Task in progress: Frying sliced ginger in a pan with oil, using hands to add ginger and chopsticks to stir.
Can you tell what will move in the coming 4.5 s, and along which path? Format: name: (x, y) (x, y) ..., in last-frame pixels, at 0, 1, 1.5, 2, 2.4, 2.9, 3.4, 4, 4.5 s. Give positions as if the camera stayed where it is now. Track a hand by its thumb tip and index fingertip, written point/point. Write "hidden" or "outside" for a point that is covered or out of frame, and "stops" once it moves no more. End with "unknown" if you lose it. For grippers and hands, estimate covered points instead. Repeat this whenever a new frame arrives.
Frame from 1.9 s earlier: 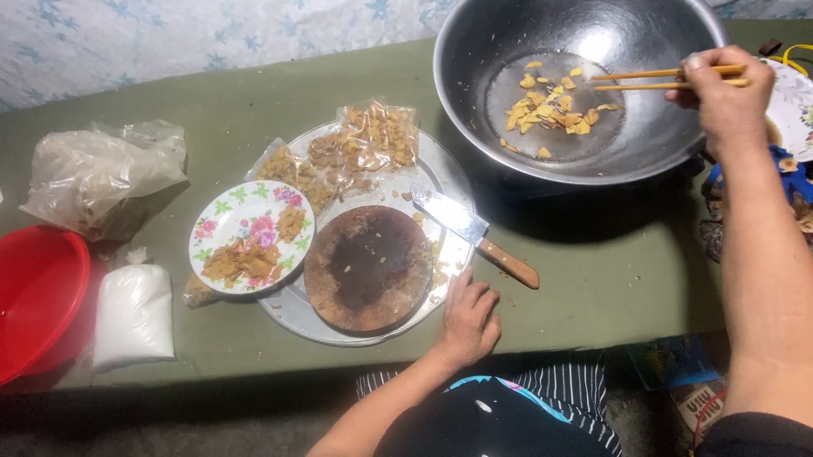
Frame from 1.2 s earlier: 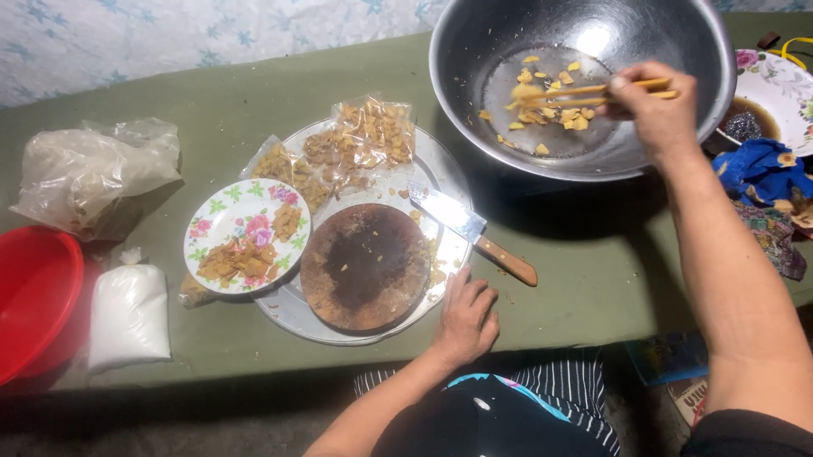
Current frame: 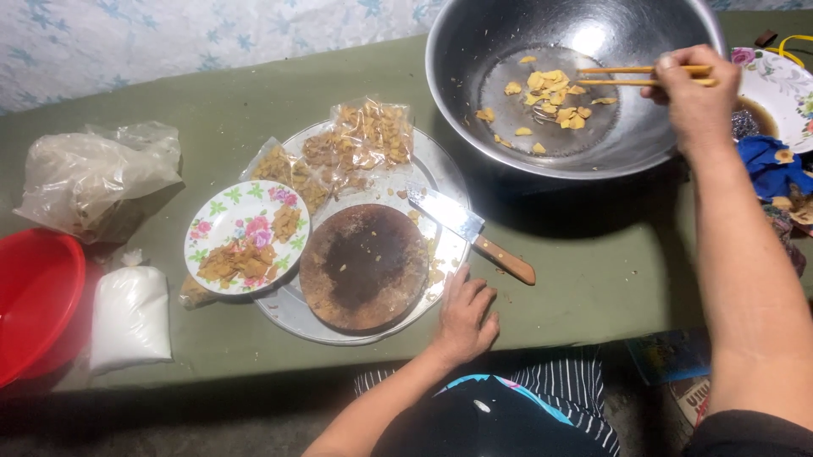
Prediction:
pair of wooden chopsticks: (645, 76) (608, 58) (561, 100) (676, 87) (619, 106) (586, 111) (668, 91) (572, 106) (592, 62)
yellow ginger slices: (546, 98) (544, 103) (534, 103) (554, 103) (548, 103) (538, 105) (542, 105) (524, 107) (537, 105)
right hand: (659, 57)/(659, 66) (614, 41)/(610, 47) (577, 79)/(577, 87) (688, 64)/(690, 77) (636, 91)/(638, 101) (614, 91)/(617, 107) (686, 67)/(685, 81) (592, 84)/(596, 89) (610, 37)/(612, 51)

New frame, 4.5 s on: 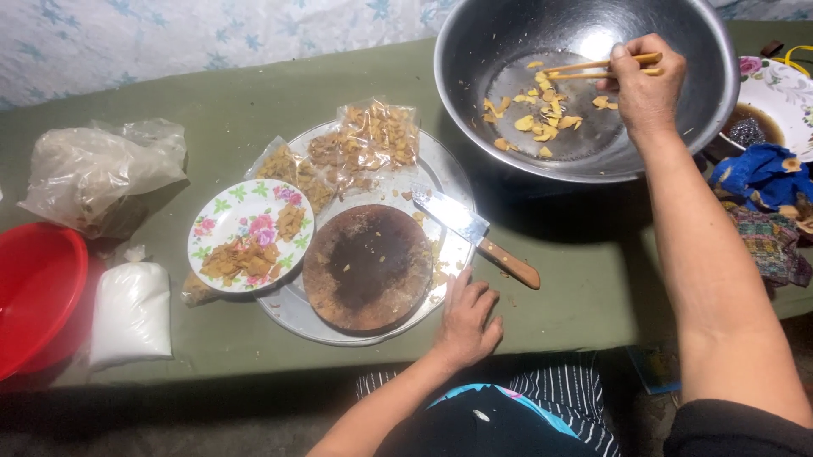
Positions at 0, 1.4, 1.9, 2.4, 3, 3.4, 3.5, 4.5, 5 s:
pair of wooden chopsticks: (601, 69) (629, 71) (653, 69) (635, 67) (675, 58) (651, 67) (644, 69) (650, 67) (658, 58)
right hand: (619, 44)/(621, 58) (657, 34)/(656, 55) (687, 33)/(684, 50) (661, 35)/(661, 54) (709, 26)/(709, 44) (680, 32)/(681, 50) (673, 34)/(672, 52) (690, 27)/(691, 49) (682, 24)/(680, 46)

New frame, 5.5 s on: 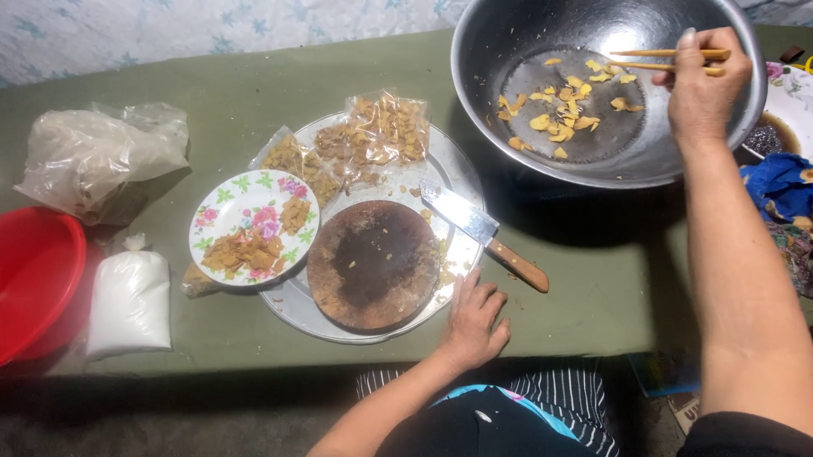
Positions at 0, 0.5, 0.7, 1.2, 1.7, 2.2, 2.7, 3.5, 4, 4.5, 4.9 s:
pair of wooden chopsticks: (668, 61) (582, 93) (605, 83) (628, 120) (614, 111) (602, 107) (629, 105) (629, 97) (626, 108) (709, 90) (636, 110)
right hand: (685, 30)/(681, 51) (598, 70)/(600, 87) (615, 61)/(616, 76) (636, 92)/(641, 116) (635, 85)/(637, 106) (619, 81)/(623, 101) (654, 73)/(655, 90) (664, 61)/(663, 81) (653, 70)/(652, 89) (746, 55)/(747, 79) (659, 81)/(657, 98)

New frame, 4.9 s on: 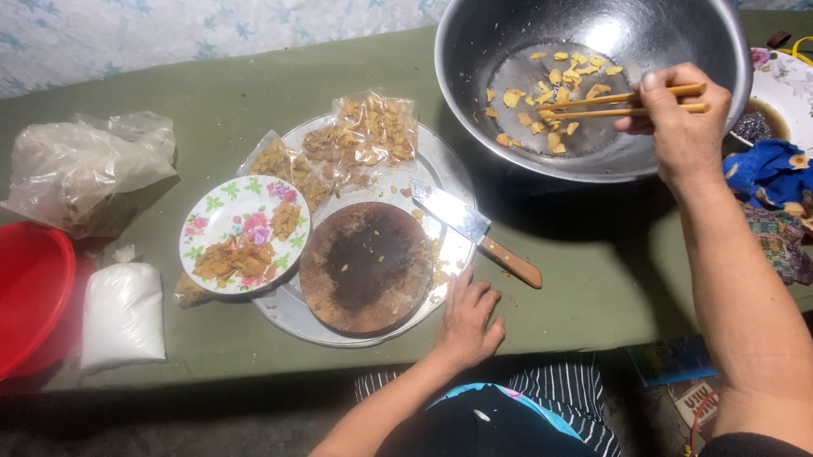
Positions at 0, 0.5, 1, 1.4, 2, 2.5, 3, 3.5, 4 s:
pair of wooden chopsticks: (622, 105) (650, 68) (615, 57) (598, 54) (562, 90) (671, 72) (550, 101) (609, 69) (570, 85)
yellow ginger slices: (555, 100) (555, 101) (549, 101) (550, 101) (537, 108) (554, 102) (537, 106) (544, 102) (531, 106)
right hand: (644, 76)/(643, 92) (676, 35)/(675, 52) (639, 31)/(635, 48) (608, 31)/(611, 48) (583, 61)/(590, 76) (684, 51)/(684, 62) (561, 83)/(563, 96) (617, 51)/(619, 64) (575, 68)/(577, 80)

